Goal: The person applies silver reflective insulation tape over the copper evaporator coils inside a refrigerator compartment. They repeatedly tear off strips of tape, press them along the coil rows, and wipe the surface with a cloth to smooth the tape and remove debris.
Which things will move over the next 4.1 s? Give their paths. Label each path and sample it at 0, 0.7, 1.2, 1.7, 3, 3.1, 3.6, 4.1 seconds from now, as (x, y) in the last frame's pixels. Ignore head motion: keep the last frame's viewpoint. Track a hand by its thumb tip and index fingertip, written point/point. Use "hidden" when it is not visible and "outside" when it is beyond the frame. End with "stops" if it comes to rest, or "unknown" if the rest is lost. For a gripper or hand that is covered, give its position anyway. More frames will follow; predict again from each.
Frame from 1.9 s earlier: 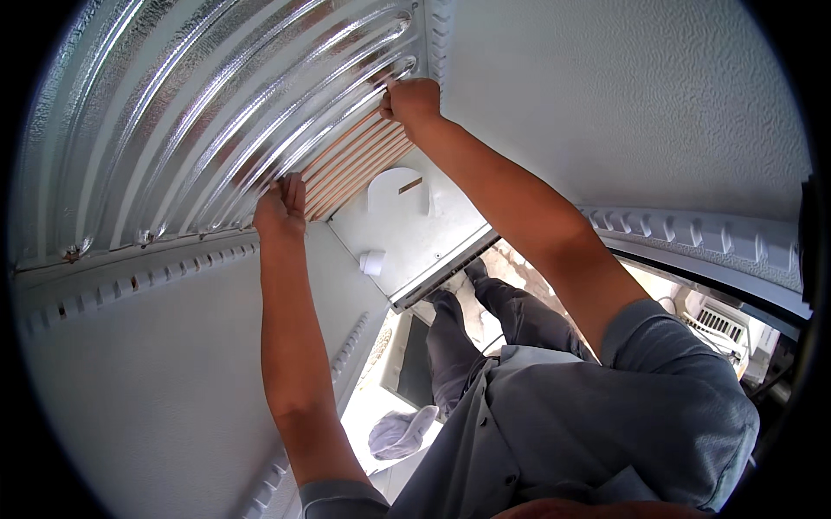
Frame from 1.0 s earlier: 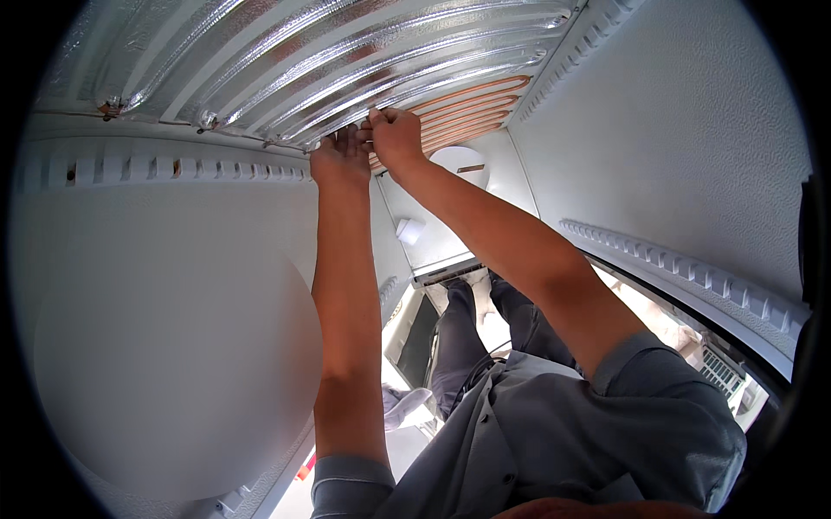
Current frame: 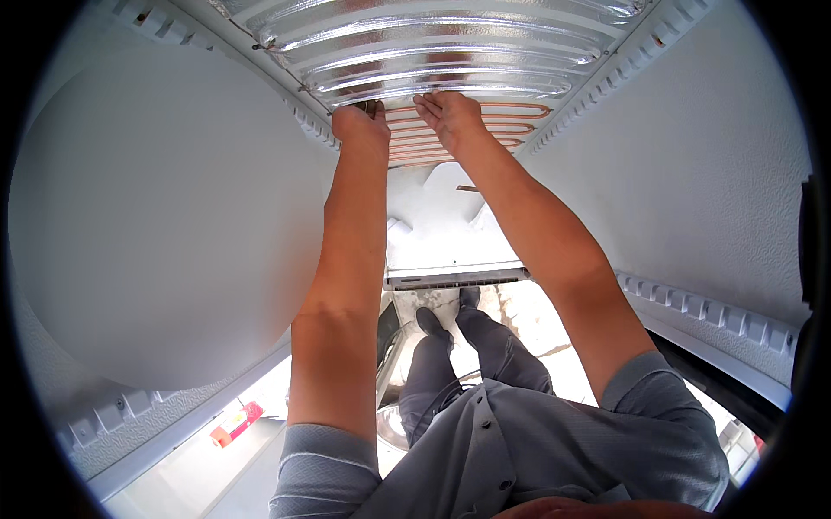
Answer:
gray cloth: (336, 398) (336, 398) (317, 402) (526, 147) (338, 132) (351, 136) (343, 159) (370, 136)
left hand: (343, 103)/(353, 95) (364, 414)/(366, 412) (340, 414)/(333, 410) (139, 459)/(101, 410) (118, 425)/(91, 380) (129, 414)/(109, 393) (137, 426)/(118, 399) (127, 397)/(102, 404)
right hand: (434, 92)/(431, 92) (402, 141)/(398, 144) (336, 411)/(342, 368) (556, 133)/(568, 137) (351, 116)/(361, 120) (361, 125)/(374, 129) (335, 116)/(349, 127) (406, 92)/(403, 102)

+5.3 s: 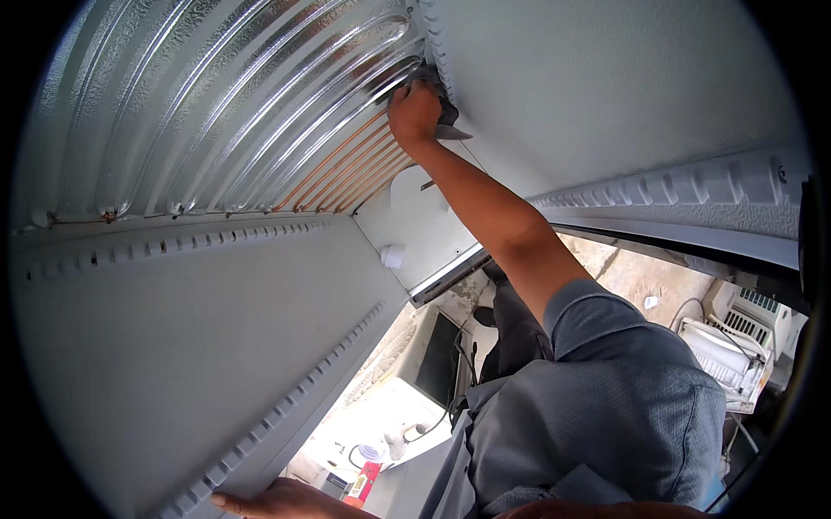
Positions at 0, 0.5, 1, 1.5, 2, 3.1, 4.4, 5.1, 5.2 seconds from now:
gray cloth: (438, 99) (433, 98) (422, 158) (407, 149) (414, 95) (317, 200) (433, 231) (398, 444) (404, 436)
left hand: (216, 497)/(206, 500) (214, 495)/(197, 496) (216, 492)/(203, 490) (218, 496)/(211, 495) (220, 497)/(216, 495) (224, 499)/(214, 493) (341, 432)/(303, 455) (396, 454)/(391, 453) (404, 446)/(397, 453)
right hand: (400, 88)/(404, 93) (404, 86)/(411, 88) (417, 111)/(425, 114) (403, 110)/(410, 112) (408, 86)/(414, 89) (288, 165)/(300, 168) (422, 235)/(435, 244) (443, 317)/(440, 306) (458, 265)/(455, 253)

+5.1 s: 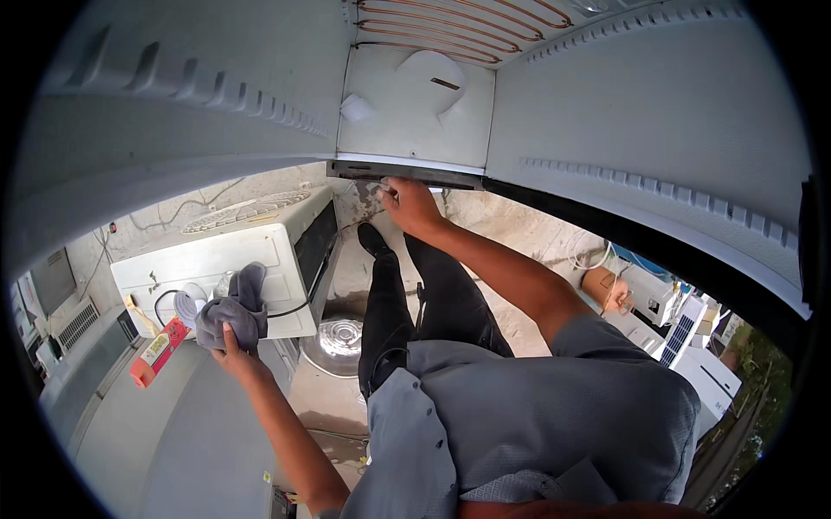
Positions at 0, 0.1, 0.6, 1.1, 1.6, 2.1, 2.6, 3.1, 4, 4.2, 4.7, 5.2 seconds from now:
foil tape strip with white backing: (431, 69) (431, 69) (431, 69) (475, 238) (511, 281) (555, 309) (531, 317) (518, 309) (552, 309) (560, 310) (549, 313) (573, 327)
left hand: (223, 325)/(214, 320) (232, 319)/(217, 323) (345, 324)/(341, 315) (426, 281)/(428, 285) (473, 350)/(472, 346) (498, 361)/(504, 355) (498, 352)/(499, 350) (505, 355)/(505, 353) (538, 370)/(538, 369) (539, 366)/(539, 364) (542, 374)/(540, 372) (531, 376)/(532, 377)
right hand: (383, 194)/(386, 182) (421, 162)/(426, 152) (437, 119)/(437, 119) (449, 277)/(450, 267) (499, 371)/(507, 360) (516, 370)/(520, 354) (508, 362)/(508, 357) (516, 362)/(516, 358) (555, 377)/(548, 371) (545, 377)/(546, 375) (549, 370)/(547, 369) (545, 379)/(541, 380)

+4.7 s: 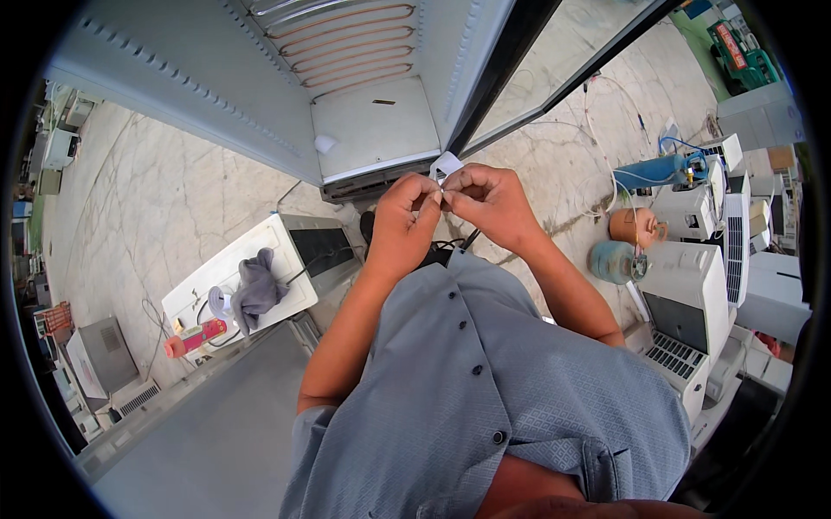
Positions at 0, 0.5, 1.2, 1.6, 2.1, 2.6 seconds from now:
foil tape strip with white backing: (445, 166) (476, 170) (454, 165) (415, 191) (375, 185) (411, 164)
left hand: (437, 196)/(438, 199) (431, 206)/(433, 206) (423, 202)/(424, 205) (408, 195)/(414, 200) (370, 213)/(374, 215) (401, 210)/(401, 211)
right hand: (449, 196)/(449, 198) (445, 202)/(446, 207) (430, 208)/(433, 206) (423, 204)/(426, 201) (375, 212)/(378, 212) (413, 206)/(413, 210)

